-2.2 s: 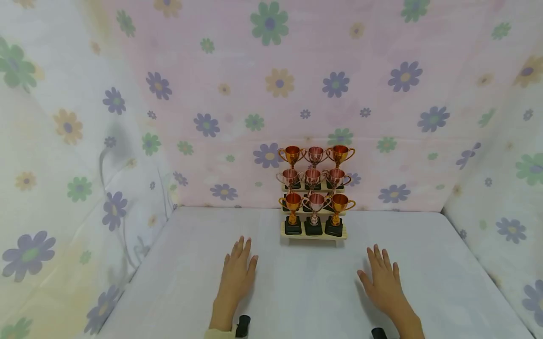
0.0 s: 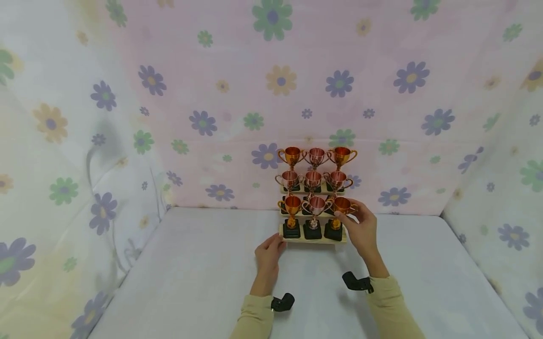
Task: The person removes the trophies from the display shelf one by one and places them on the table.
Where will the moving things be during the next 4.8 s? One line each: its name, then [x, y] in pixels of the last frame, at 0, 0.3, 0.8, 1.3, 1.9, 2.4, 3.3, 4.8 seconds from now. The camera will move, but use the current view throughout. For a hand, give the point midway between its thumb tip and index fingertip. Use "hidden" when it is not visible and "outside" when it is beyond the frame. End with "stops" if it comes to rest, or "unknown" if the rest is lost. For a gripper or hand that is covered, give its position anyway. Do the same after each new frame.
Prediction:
small gold trophy: [339, 214] [344, 215] [367, 217] [376, 216] [368, 205] stops
right hand: [335, 205] [341, 207] [365, 210] [373, 207] [365, 198] [359, 196] [361, 232] [309, 205]

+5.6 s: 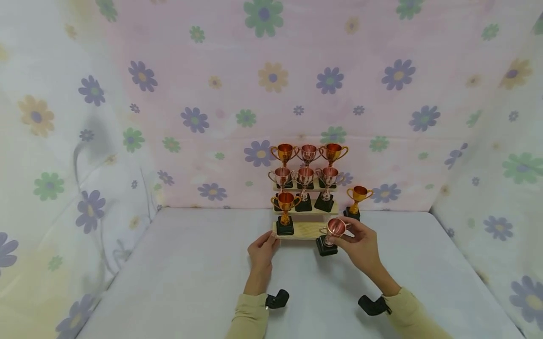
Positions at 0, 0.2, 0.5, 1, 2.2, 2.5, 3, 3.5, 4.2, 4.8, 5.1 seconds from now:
small rose-pink trophy: [332, 234] [348, 236] [369, 231] [383, 216] [379, 204] stops
small gold trophy: [285, 209] [285, 209] [285, 209] [285, 209] [285, 209] [285, 209] [285, 209] [285, 209] [285, 210] [288, 218] [297, 227]
right hand: [327, 229] [346, 230] [365, 226] [380, 210] [375, 197] [375, 197] [381, 220] [339, 225] [283, 202] [280, 212] [292, 221]

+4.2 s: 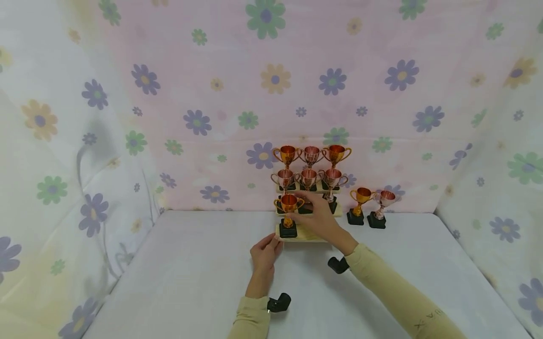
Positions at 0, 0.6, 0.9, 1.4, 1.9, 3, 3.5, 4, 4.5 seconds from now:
small gold trophy: [288, 212] [291, 220] [300, 230] [335, 244] [371, 254] [415, 225] [410, 210] stops
right hand: [286, 204] [283, 214] [295, 223] [332, 237] [369, 246] [413, 217] [407, 202] stops

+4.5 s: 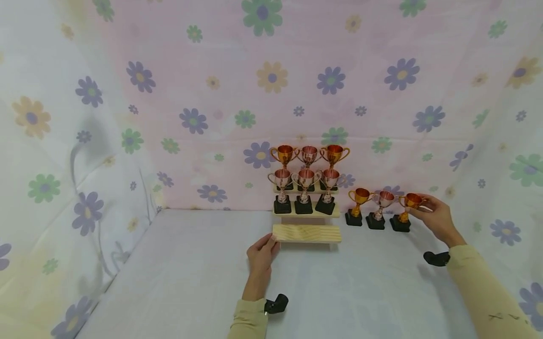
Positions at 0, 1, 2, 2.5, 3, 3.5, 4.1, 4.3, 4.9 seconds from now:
small rose-pink trophy: [329, 187] [329, 187] [328, 187] [327, 186] [328, 187] [335, 191] [357, 211] [363, 219] [365, 227]
right hand: [404, 202] [382, 242] [324, 177] [322, 174] [324, 174] [332, 180] [354, 207] [361, 216] [361, 219]

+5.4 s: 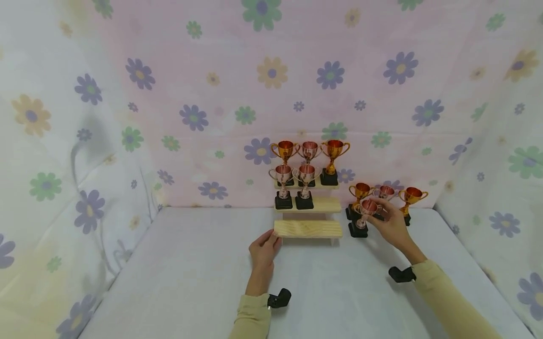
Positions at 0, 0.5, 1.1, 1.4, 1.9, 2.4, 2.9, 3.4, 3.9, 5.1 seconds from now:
small rose-pink trophy: [305, 183] [305, 183] [305, 183] [305, 183] [305, 183] [305, 183] [306, 183] [313, 188] [326, 208] [391, 236]
right hand: [362, 209] [360, 207] [368, 225] [353, 247] [331, 212] [311, 178] [300, 173] [307, 180] [323, 200] [387, 228]

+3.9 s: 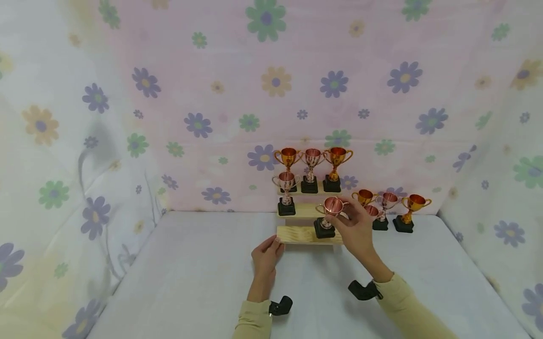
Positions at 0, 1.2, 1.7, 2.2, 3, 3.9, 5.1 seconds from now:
small rose-pink trophy: [329, 216] [394, 244] [393, 230] [392, 225] stops
right hand: [326, 207] [390, 235] [391, 219] [388, 216] [385, 232] [333, 241] [284, 178]

